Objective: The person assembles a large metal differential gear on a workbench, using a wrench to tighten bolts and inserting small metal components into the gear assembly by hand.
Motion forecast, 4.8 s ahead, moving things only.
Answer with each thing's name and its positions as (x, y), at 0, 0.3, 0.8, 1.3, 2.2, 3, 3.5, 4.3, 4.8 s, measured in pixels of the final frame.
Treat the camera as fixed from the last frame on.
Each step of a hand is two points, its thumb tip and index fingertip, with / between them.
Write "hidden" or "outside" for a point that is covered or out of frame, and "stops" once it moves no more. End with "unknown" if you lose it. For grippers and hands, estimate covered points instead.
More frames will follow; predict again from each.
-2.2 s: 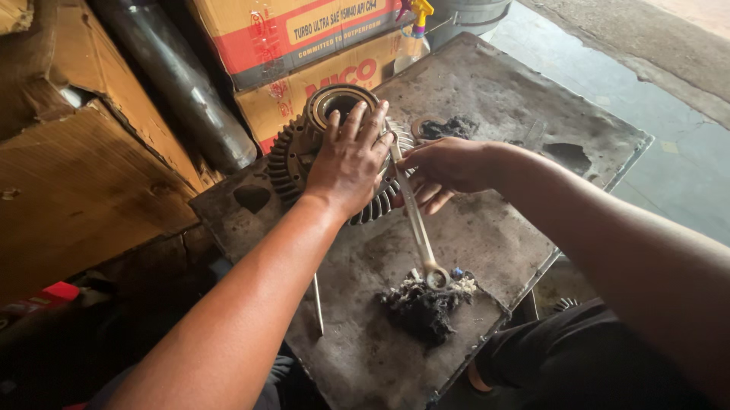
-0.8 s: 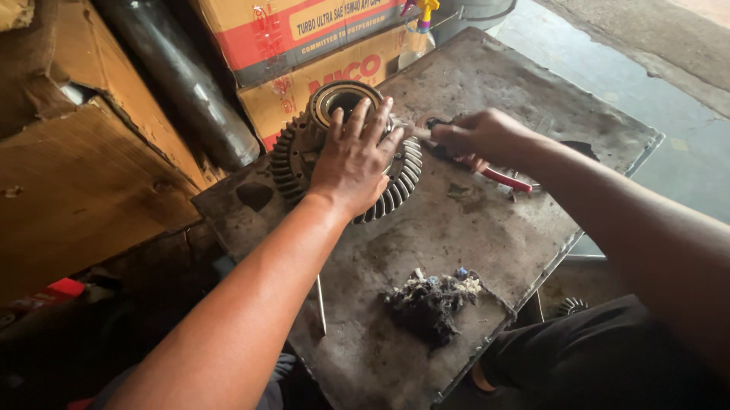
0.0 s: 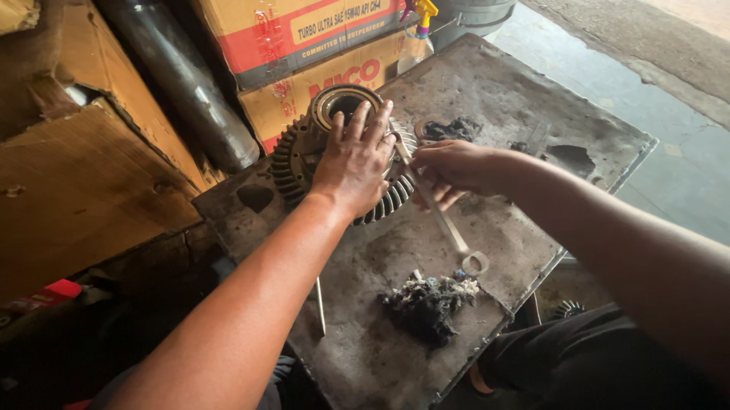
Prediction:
long steel ring wrench: (435, 205) (465, 179) (461, 194) (443, 197) (418, 214) (432, 206) (483, 142) (471, 191) (449, 223)
left hand: (385, 184)/(391, 132) (386, 183)/(393, 133) (387, 185)/(391, 131) (381, 180)/(393, 128) (381, 180)/(395, 131) (386, 186)/(390, 131) (388, 177)/(395, 129) (381, 168)/(376, 158) (387, 176)/(388, 150)
right hand: (414, 160)/(407, 175) (419, 148)/(417, 159) (415, 151)/(406, 153) (407, 146)/(403, 160) (409, 164)/(399, 174) (416, 166)/(408, 175) (462, 128)/(463, 138) (437, 169)/(440, 192) (416, 176)/(410, 197)

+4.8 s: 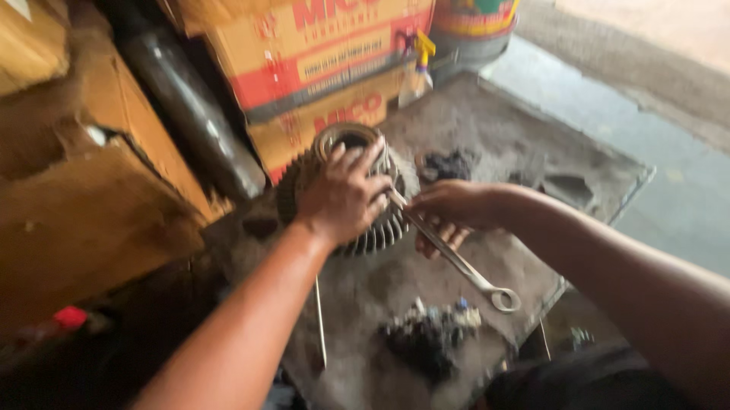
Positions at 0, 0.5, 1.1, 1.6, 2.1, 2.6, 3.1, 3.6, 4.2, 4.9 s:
long steel ring wrench: (446, 249) (463, 179) (426, 255) (459, 182) (482, 206) (467, 225) stops
left hand: (385, 203)/(386, 178) (387, 198)/(388, 173) (385, 199)/(391, 169) (385, 199)/(390, 171) (384, 192)/(381, 181) (385, 195)/(380, 177) (379, 186)/(376, 172) (379, 184)/(375, 186) (390, 186)/(381, 173) (392, 184)/(381, 172)
right hand: (414, 203)/(409, 223) (421, 176)/(448, 187) (410, 205)/(399, 216) (431, 178)/(442, 188) (459, 189)/(465, 194) (391, 187)/(397, 179) (391, 183)/(390, 172) (401, 172)/(394, 157) (394, 168)/(398, 161) (393, 169)/(402, 163)

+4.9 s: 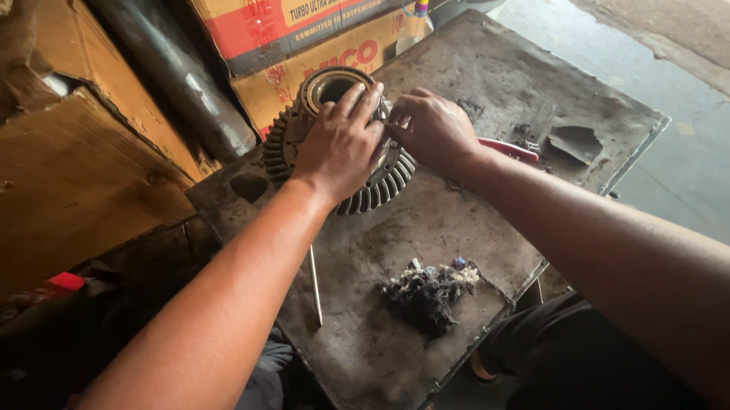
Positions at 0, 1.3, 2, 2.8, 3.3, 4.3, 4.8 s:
left hand: (385, 144)/(374, 131) (376, 148)/(368, 145) (380, 149)/(371, 138) (381, 152)/(373, 139) stops

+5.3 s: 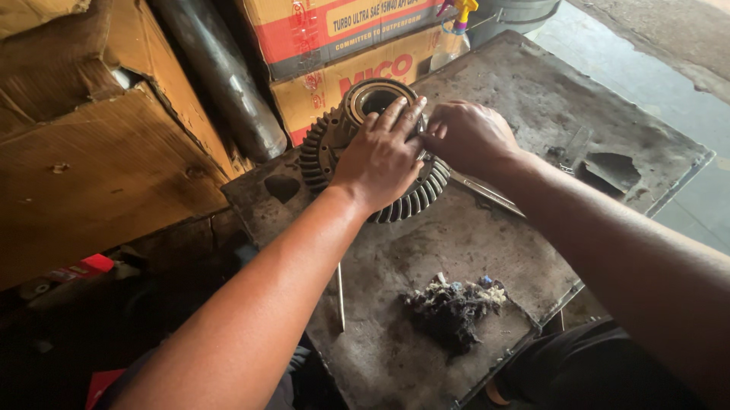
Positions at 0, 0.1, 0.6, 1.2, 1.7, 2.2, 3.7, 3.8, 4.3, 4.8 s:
left hand: (420, 164)/(416, 145) (418, 158)/(433, 130) (411, 158)/(413, 145) (421, 163)/(414, 140) (418, 161)/(415, 138) (424, 163)/(417, 134) (418, 156)/(418, 136) (422, 156)/(436, 121) (418, 160)/(415, 136) (416, 159)/(416, 137)

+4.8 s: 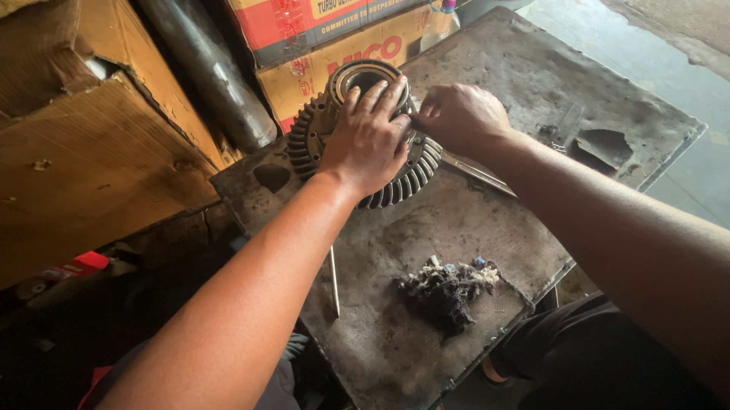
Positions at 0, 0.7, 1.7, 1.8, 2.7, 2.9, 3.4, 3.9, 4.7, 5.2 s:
left hand: (405, 146)/(404, 124) (407, 145)/(414, 119) (406, 146)/(403, 127) (406, 146)/(404, 124) (406, 144)/(402, 127) (405, 142)/(400, 124) (399, 121)/(394, 85) (392, 118)/(338, 66) stops
right hand: (413, 120)/(428, 118) (409, 116)/(414, 107) (412, 121)/(428, 119) (412, 121)/(425, 117) (412, 121)/(420, 114) (410, 120)/(413, 105) (399, 153)/(415, 141) (396, 150)/(416, 141) (395, 147)/(405, 135) (399, 148)/(415, 139)

